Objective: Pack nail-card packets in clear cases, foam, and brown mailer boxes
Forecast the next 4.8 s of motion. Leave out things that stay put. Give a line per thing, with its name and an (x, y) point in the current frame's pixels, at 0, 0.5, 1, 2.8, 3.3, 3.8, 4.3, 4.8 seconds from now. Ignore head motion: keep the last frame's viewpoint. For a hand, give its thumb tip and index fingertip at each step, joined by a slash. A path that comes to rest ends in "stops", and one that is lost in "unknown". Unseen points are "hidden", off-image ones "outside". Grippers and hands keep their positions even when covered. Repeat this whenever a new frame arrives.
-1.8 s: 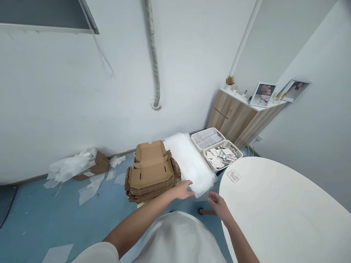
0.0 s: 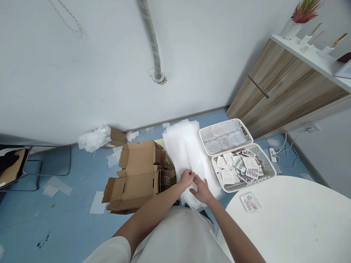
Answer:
white foam sheet: (189, 161) (188, 160) (188, 161) (250, 257) outside outside outside outside
right hand: (192, 190)/(190, 176) (200, 172)/(204, 165) (201, 168)/(201, 167) outside outside outside outside outside

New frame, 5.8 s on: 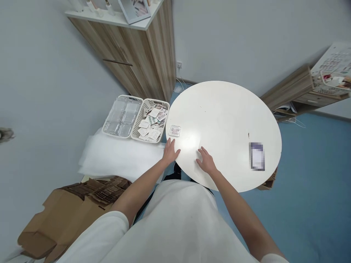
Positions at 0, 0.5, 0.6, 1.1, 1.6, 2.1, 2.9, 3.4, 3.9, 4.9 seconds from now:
white foam sheet: (211, 142) (211, 142) (211, 142) (211, 142) (211, 142) (211, 142) (211, 145) (209, 147) (208, 146) (209, 154)
clear case with nail card: (174, 131) (174, 131) (175, 131) (194, 143) (215, 158) (215, 158) (215, 160) (215, 160) (213, 161) (211, 172)
left hand: (179, 150)/(174, 140) (172, 142)/(167, 132) (172, 143)/(168, 132) (189, 156)/(189, 144) (208, 170)/(210, 160) (208, 170)/(209, 160) (199, 166)/(201, 168) (199, 162)/(199, 164) (198, 159)/(201, 157) (205, 177)/(207, 169)
right hand: (198, 159)/(198, 150) (174, 145)/(178, 135) (172, 144)/(177, 134) (192, 159)/(196, 149) (214, 177)/(215, 165) (215, 178)/(215, 167) (220, 176)/(219, 173) (226, 171)/(224, 171) (222, 164)/(221, 162) (213, 180)/(213, 168)

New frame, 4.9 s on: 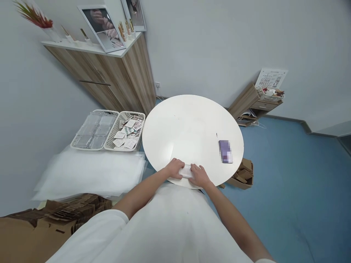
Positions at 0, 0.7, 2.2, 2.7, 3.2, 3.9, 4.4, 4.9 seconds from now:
white foam sheet: (186, 157) (185, 162) (183, 159) (184, 162) (183, 165) (182, 162) (182, 163) (182, 169)
left hand: (182, 178)/(184, 170) (182, 175)/(181, 171) (174, 158)/(172, 153) (179, 174)/(183, 166) (181, 170)/(180, 170) (170, 161)/(168, 162) (177, 174)/(180, 162) (178, 175)/(180, 170)
right hand: (190, 179)/(189, 168) (190, 176)/(190, 173) (193, 169)/(193, 162) (190, 175)/(187, 169) (190, 173)/(188, 171) (196, 164)/(195, 161) (186, 174)/(185, 165) (188, 178)/(186, 173)

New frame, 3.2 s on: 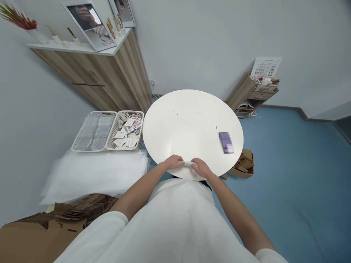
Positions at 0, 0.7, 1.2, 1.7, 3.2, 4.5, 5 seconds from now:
white foam sheet: (186, 159) (184, 156) (184, 157) (185, 162) (187, 152) stops
left hand: (184, 164)/(184, 164) (172, 156)/(170, 157) (180, 167)/(183, 156) (181, 169)/(183, 163) (185, 167)/(188, 156) (186, 169)/(183, 159) (182, 161)/(174, 161)
right hand: (193, 165)/(191, 164) (198, 157)/(197, 154) (189, 167)/(187, 159) (191, 170)/(189, 165) (196, 157)/(197, 153) (194, 164)/(193, 154) (194, 164)/(193, 154)

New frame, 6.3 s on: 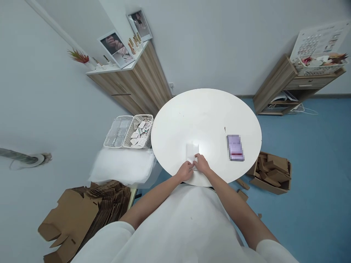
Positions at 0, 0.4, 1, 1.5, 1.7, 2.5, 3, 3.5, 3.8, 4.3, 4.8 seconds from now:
white foam sheet: (192, 155) (191, 155) (192, 162) (191, 161) (192, 160) (192, 157) (191, 158) (175, 147) (162, 138) (158, 132) (158, 132)
left hand: (191, 171)/(195, 171) (194, 169)/(195, 160) (195, 178)/(194, 163) (191, 171)/(191, 168) (189, 164)/(187, 161) (191, 168)/(189, 159) (188, 163)/(185, 159) (171, 153)/(169, 148) (159, 145)/(158, 141) (157, 140)/(155, 135) (157, 141)/(155, 135)
right hand: (195, 162)/(195, 157) (198, 167)/(195, 156) (196, 178)/(193, 166) (194, 171)/(197, 170) (195, 161)/(196, 163) (196, 173)/(196, 160) (194, 169)/(197, 159) (175, 156)/(178, 150) (162, 146)/(166, 140) (155, 137)/(161, 133) (156, 139)/(161, 134)

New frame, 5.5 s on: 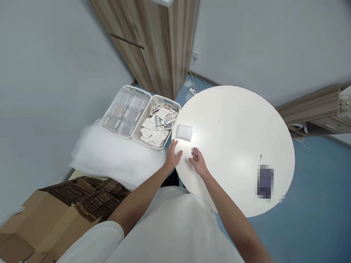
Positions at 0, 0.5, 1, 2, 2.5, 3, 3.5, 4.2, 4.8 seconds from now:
flat brown mailer box: (38, 230) (38, 230) (38, 230) (68, 220) (52, 225) (44, 228) (71, 209) (161, 183) (227, 190)
left hand: (181, 151)/(178, 141) (177, 177)/(175, 171) (112, 251)/(110, 232) outside outside outside (65, 259)/(39, 256) (122, 222)/(123, 207) (208, 205)/(209, 193)
right hand: (190, 159)/(194, 148) (196, 184)/(192, 177) (170, 202)/(167, 192) (94, 228)/(85, 225) (71, 238)/(85, 212) (49, 254)/(47, 230) (81, 247)/(90, 215) (185, 225)/(193, 190) (252, 205)/(248, 197)

